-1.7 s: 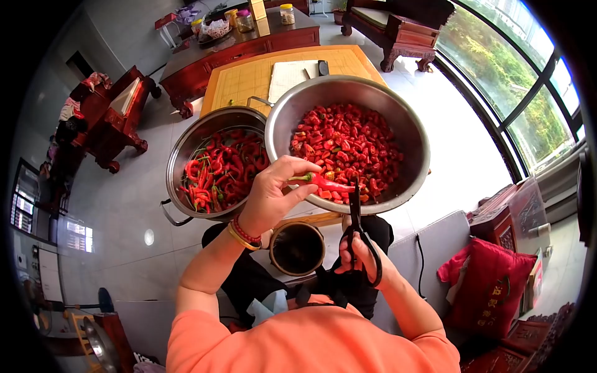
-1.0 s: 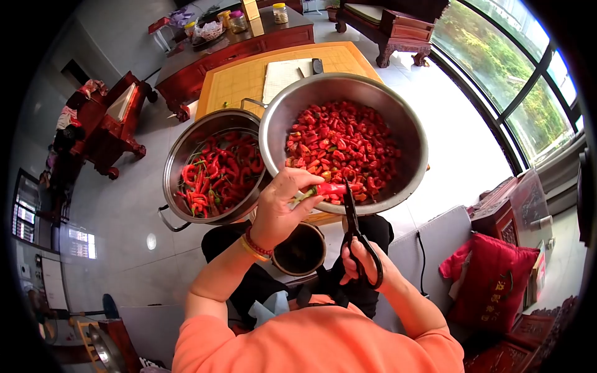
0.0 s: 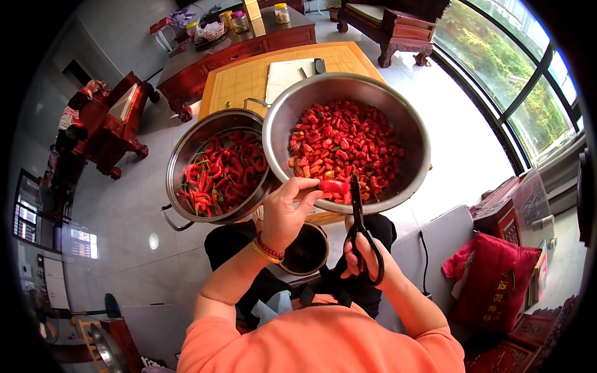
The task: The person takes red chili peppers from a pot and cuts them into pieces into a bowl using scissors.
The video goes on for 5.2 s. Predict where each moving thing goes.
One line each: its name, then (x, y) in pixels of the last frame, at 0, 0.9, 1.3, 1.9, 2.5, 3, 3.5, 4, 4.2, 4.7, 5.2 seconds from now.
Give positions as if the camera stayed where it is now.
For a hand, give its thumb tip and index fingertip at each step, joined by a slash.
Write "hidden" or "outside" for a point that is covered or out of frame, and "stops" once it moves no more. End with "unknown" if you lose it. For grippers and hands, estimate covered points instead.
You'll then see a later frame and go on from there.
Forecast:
black scissors: (359, 224) (354, 232) (354, 233) (344, 236) (353, 232) (362, 225) (356, 231) (348, 232) (350, 231) (358, 223) (361, 219)
red chili pepper: (331, 186) (342, 192) (339, 191) (334, 184) (333, 188) (334, 187) (334, 181) (338, 190) (336, 189) (322, 205) hidden
left hand: (318, 193)/(315, 182) (331, 201)/(329, 190) (327, 196)/(326, 190) (325, 188)/(322, 184) (319, 187)/(320, 183) (321, 187)/(321, 183) (318, 182)/(316, 179) (331, 193)/(330, 188) (330, 192)/(330, 186) (313, 204)/(315, 201) (233, 184)/(235, 182)
right hand: (354, 236)/(347, 251) (345, 253)/(340, 244) (347, 245)/(346, 257) (344, 253)/(334, 262) (355, 249)/(345, 257) (363, 234)/(353, 251) (357, 247)/(341, 259) (347, 245)/(337, 257) (350, 242)/(343, 258) (357, 232)/(351, 250) (367, 227)/(354, 247)

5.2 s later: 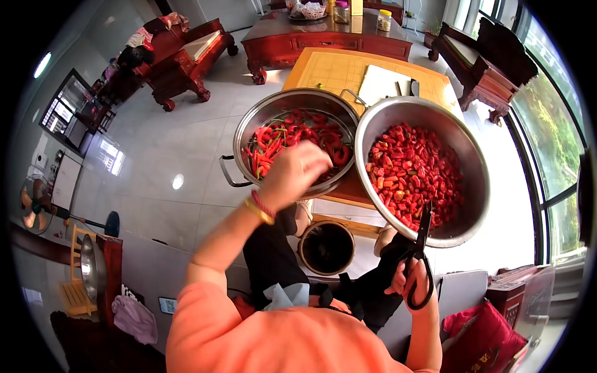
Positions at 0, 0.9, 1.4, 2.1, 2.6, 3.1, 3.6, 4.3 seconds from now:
black scissors: (420, 247) (418, 247) (414, 246) (425, 263) (427, 256) (424, 248) (433, 249) (424, 250)
red chili pepper: hidden (301, 133) (287, 120) (413, 200) (430, 206) (427, 199) (431, 202) (421, 194)
left hand: (323, 166)/(325, 165) (300, 138)/(293, 134) (279, 124)/(276, 123) (400, 206)/(402, 199) (420, 204)/(422, 197) (422, 201)/(422, 194) (418, 212)/(426, 193) (412, 194)/(414, 187)
right hand: (424, 256)/(401, 269) (420, 260)/(401, 269) (415, 258)/(396, 269) (408, 273)/(424, 272) (425, 270)/(411, 281) (424, 261)/(408, 275) (446, 255)/(409, 277) (431, 260)/(404, 279)

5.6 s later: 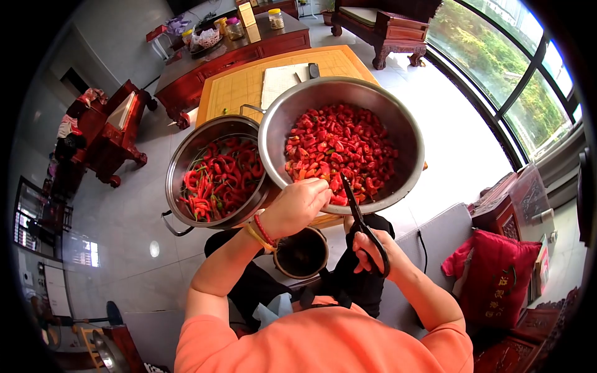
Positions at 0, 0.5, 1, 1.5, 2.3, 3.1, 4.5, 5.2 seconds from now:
black scissors: (359, 222) (353, 233) (355, 232) (353, 232) (360, 221) (363, 222) (353, 219) (356, 221)
red chili pepper: hidden hidden hidden hidden hidden (193, 149) (320, 169) (327, 170)
left hand: (331, 190)/(322, 200) (327, 196)/(319, 209) (327, 197)/(319, 201) (319, 198)/(319, 196) (270, 232)/(269, 229) (178, 154)/(184, 145) (306, 177)/(301, 172) (315, 178)/(310, 171)
right hand: (356, 234)/(354, 247) (349, 250)/(348, 251) (347, 247)/(355, 253) (351, 243)/(356, 257) (361, 230)/(359, 248) (365, 232)/(360, 248) (364, 225)/(339, 249) (355, 229)/(345, 248)

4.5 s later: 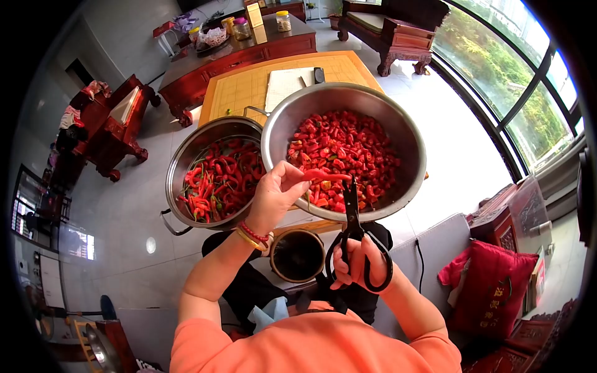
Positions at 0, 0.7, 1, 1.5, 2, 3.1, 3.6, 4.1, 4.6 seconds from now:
black scissors: (354, 227) (356, 228) (354, 227) (351, 228) (352, 233) (349, 236) (350, 235) (344, 238) (348, 242)
red chili pepper: (323, 175) (330, 177) (327, 175) (336, 190) (333, 184) (332, 196) (325, 189) (329, 196) (330, 203)
left hand: (308, 183)/(303, 178) (317, 185)/(312, 178) (314, 184)/(309, 177) (325, 198)/(323, 189) (323, 191)/(319, 181) (319, 196)/(324, 190) (312, 191)/(314, 183) (321, 201)/(321, 195) (320, 203)/(323, 199)
right hand: (364, 233)/(338, 257) (355, 237)/(344, 255) (357, 236)/(346, 256) (353, 238)/(342, 258) (356, 243)/(338, 261) (349, 253)/(342, 264) (352, 249)/(345, 265) (344, 253)/(337, 267) (340, 254)/(347, 269)

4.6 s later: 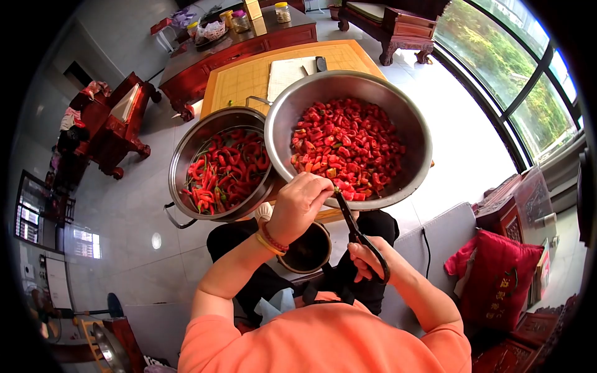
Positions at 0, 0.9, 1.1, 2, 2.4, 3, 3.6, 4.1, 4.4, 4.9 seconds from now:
black scissors: (355, 230) (392, 128) (387, 126) (378, 125) (397, 132) (407, 142) (409, 184) (405, 196) (399, 199) (374, 221)
long red chili pepper: hidden hidden hidden hidden hidden hidden hidden hidden (186, 168) (179, 140)
left hand: (326, 191)/(329, 186) (310, 249)/(310, 247) (306, 247)/(305, 244) (308, 245)/(306, 243) (310, 243)/(308, 242) (309, 242)/(309, 240) (194, 169)/(195, 168) (195, 169)/(195, 169) (177, 166)/(175, 168) (156, 146)/(149, 151)
right hand: (348, 243)/(355, 258) (406, 135)/(407, 123) (400, 123)/(400, 118) (393, 121)/(393, 115) (395, 150)/(414, 141) (397, 164)/(414, 152) (405, 205)/(408, 204) (400, 222)/(402, 222) (394, 225)/(395, 225) (372, 242)/(370, 243)

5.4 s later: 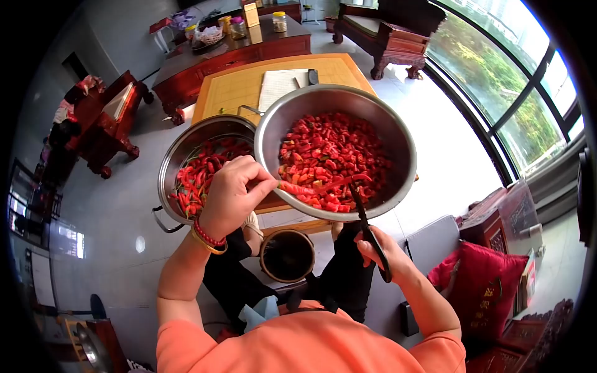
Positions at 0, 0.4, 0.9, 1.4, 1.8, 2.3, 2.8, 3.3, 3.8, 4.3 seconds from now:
black scissors: (367, 228) (369, 223) (364, 231) (353, 251) (323, 282) (309, 290) (316, 290) (301, 280) (317, 260) (334, 239)
long red chili pepper: (315, 190) (311, 193) (313, 205) (296, 217) (279, 255) (269, 272) (261, 271) (252, 253) (263, 241) (277, 228)
left hand: (273, 182)/(265, 181) (275, 183)/(269, 184) (279, 188)/(276, 193) (263, 206)/(263, 213) (244, 248)/(244, 254) (240, 267)/(239, 272) (237, 266)/(237, 269) (231, 255)/(232, 255) unknown
right hand: (356, 241)/(357, 242) (365, 236)/(362, 250) (359, 243)/(362, 257) (352, 268)/(349, 274) (316, 300)/(327, 289) (303, 305)/(320, 303) (312, 305)/(326, 306) (301, 304)/(303, 302) unknown

